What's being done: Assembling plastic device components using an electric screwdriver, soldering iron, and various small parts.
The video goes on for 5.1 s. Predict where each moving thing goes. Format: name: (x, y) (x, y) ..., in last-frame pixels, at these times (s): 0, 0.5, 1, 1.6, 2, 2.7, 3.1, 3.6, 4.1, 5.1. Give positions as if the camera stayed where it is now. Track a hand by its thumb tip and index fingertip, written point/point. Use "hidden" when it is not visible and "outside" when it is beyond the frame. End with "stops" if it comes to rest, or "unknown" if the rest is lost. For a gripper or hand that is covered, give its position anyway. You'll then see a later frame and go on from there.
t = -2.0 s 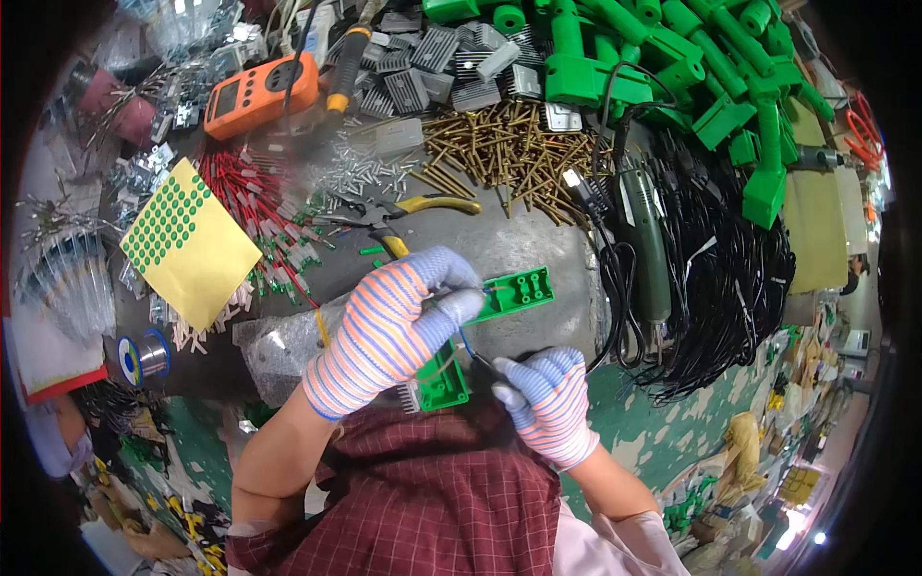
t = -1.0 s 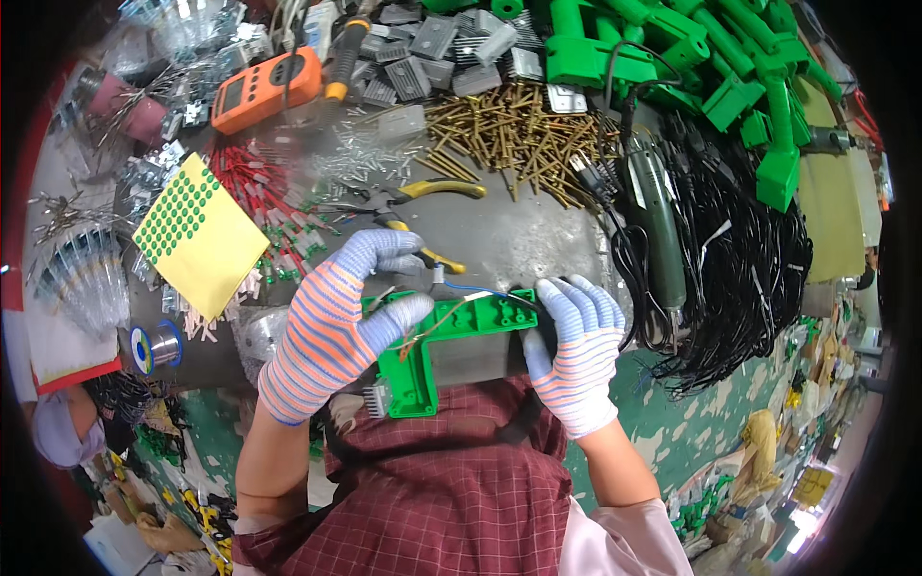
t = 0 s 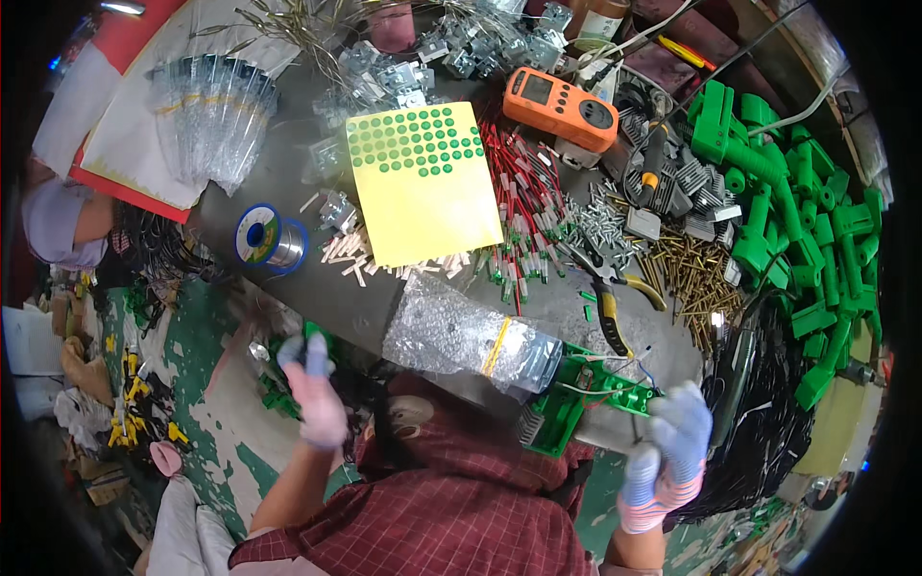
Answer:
black and orange soldering iron: (653, 158) (653, 158) (653, 158) (653, 158) (653, 158) (742, 192) (760, 439) (740, 425) stops
length of solder wire: hidden (315, 364) (428, 469) (349, 447) (441, 451) (539, 349) (600, 379) (600, 373) (601, 374) (610, 376)
left hand: (314, 341)/(304, 334) (343, 417)/(356, 425) (260, 329)/(285, 342) (149, 303)/(150, 307) (305, 387)/(304, 341) (517, 363)/(517, 345) (572, 396)/(573, 384) (575, 392)/(573, 384) (577, 393)/(579, 382) (586, 397)/(591, 383)
right hand: (633, 449)/(651, 427) (406, 507)/(403, 448) (520, 533)/(498, 518) (536, 523)/(524, 510) (562, 475)/(551, 459) (707, 174)/(710, 145) (770, 487)/(785, 446) (735, 462)/(764, 421) (743, 464)/(766, 425) (751, 464)/(765, 430)

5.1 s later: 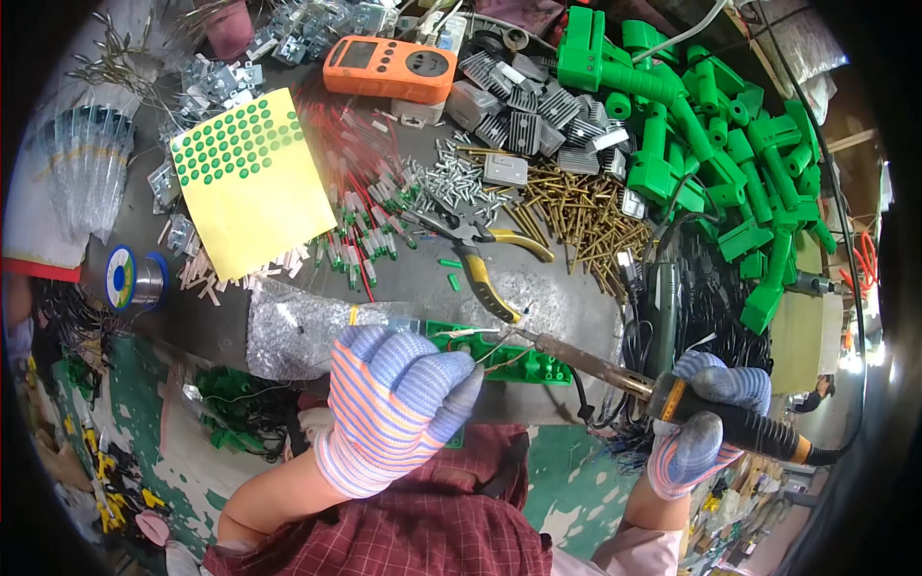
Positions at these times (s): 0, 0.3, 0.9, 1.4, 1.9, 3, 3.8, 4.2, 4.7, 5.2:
black and orange soldering iron: (673, 399) (691, 379) (675, 361) (675, 356) (675, 353) (655, 424) (654, 431) (656, 436) (635, 162) (500, 82)
length of solder wire: (490, 353) (481, 329) (501, 309) (507, 305) (514, 297) (482, 381) (487, 379) (437, 412) hidden hidden
left hand: (470, 381)/(463, 367) (451, 326)/(439, 316) (485, 310)/(474, 297) (487, 308)/(477, 297) (489, 301)/(482, 288) (464, 404)/(458, 395) (465, 406)/(469, 390) (419, 433)/(409, 418) (389, 439)/(368, 428) (426, 466)/(440, 442)
right hand: (697, 435)/(711, 384) (716, 423)/(730, 367) (702, 399)/(717, 351) (707, 390)/(721, 345) (703, 386)/(718, 343) (678, 456)/(700, 394) (678, 461)/(690, 411) (694, 476)/(702, 422) (648, 202)/(665, 159) (555, 126)/(545, 70)

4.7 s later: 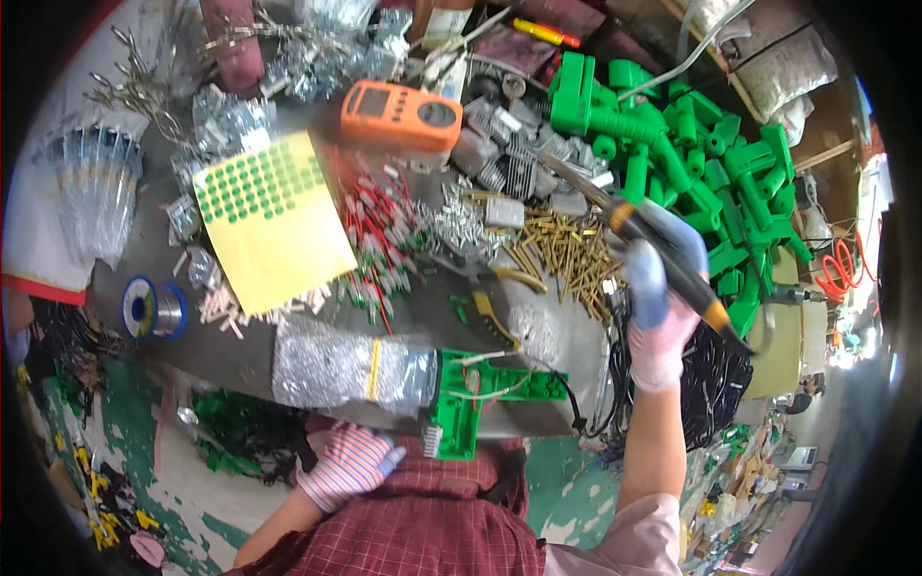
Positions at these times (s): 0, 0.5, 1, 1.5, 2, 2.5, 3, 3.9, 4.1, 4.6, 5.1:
black power cord: (579, 423) (579, 423) (524, 357) (605, 432) (613, 424) (614, 430) (616, 428) (616, 425) (618, 427) (534, 432) (572, 355)
black and orange soldering iron: (625, 219) (507, 136) stops
left hand: (400, 458)/(377, 448) (450, 476)/(462, 454) (482, 400)/(479, 388) (475, 391)/(480, 380) (476, 392)/(478, 382) (480, 394)/(482, 384) (495, 406)/(496, 383) (482, 403)/(495, 389) (481, 405)/(492, 389) (478, 403)/(478, 396) (507, 376)/(503, 368)
right hand: (635, 248)/(650, 208) (552, 171)/(546, 121) (540, 378)/(550, 360) (517, 388)/(519, 374) (519, 405)/(521, 398) (520, 402)/(525, 393) (506, 399)/(515, 388) (503, 409)/(509, 392) (503, 413)/(506, 395) (541, 447)/(551, 430) (560, 375)/(587, 341)

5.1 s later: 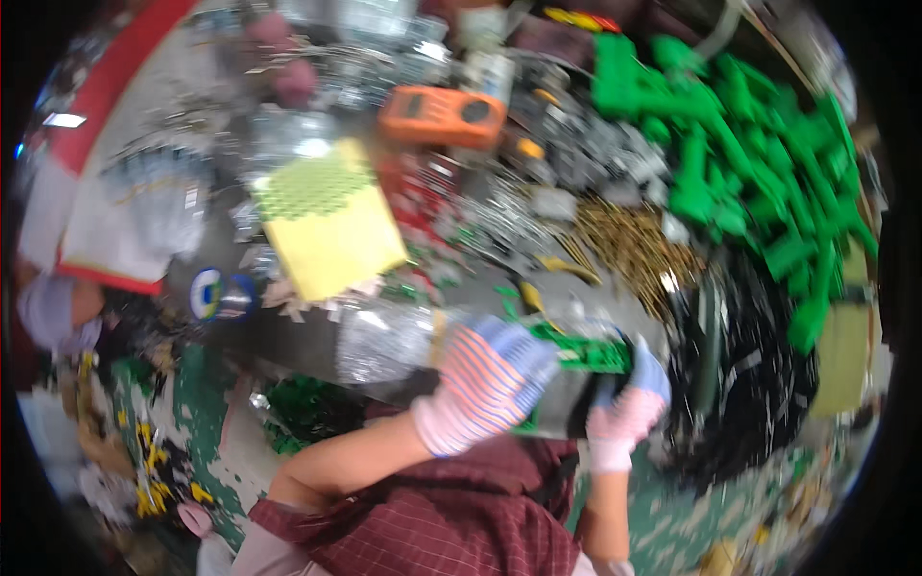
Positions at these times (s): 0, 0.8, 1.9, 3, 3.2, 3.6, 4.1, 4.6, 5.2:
green plastic housing with bubble-wrapped end: (533, 338) (533, 338) (533, 338) (533, 338) (521, 354) (517, 351) (515, 362) (517, 364) (523, 364)
black power cord: (622, 353) (632, 395) stops
thermal fuse with thin metal leads: hidden hidden (339, 232) (611, 399) (590, 393) (577, 407) (565, 412) (563, 415) (541, 386)
left hand: (546, 370)/(541, 361) (243, 244)/(229, 223) (195, 137)/(237, 125) (445, 389)/(445, 342) (439, 377)/(436, 340) (440, 373)/(437, 349) (431, 380)/(414, 360) (431, 379)/(408, 364) (437, 380)/(416, 358)
right hand: (611, 374)/(638, 338) (585, 420)/(593, 397) (353, 252)/(340, 228) (632, 445)/(626, 431) (625, 421)/(617, 409) (617, 435)/(607, 422) (592, 444)/(587, 422) (586, 446)/(582, 427) (563, 422)/(552, 399)

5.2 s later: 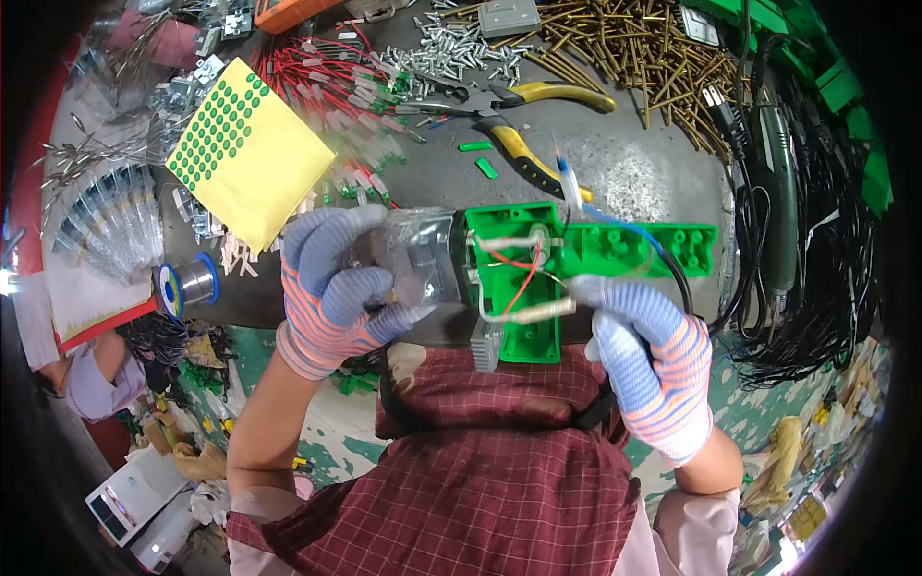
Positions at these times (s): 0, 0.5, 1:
green plastic housing with bubble-wrapped end: (501, 262) (452, 270) (445, 245)
thermal fuse with thin metal leads: (559, 282) (540, 267) hidden
left hand: (423, 296)/(377, 277) (459, 314)/(472, 286) (482, 278)/(507, 244)
right hand: (602, 334)/(579, 300) (565, 331)/(549, 275) (550, 321)/(533, 269)

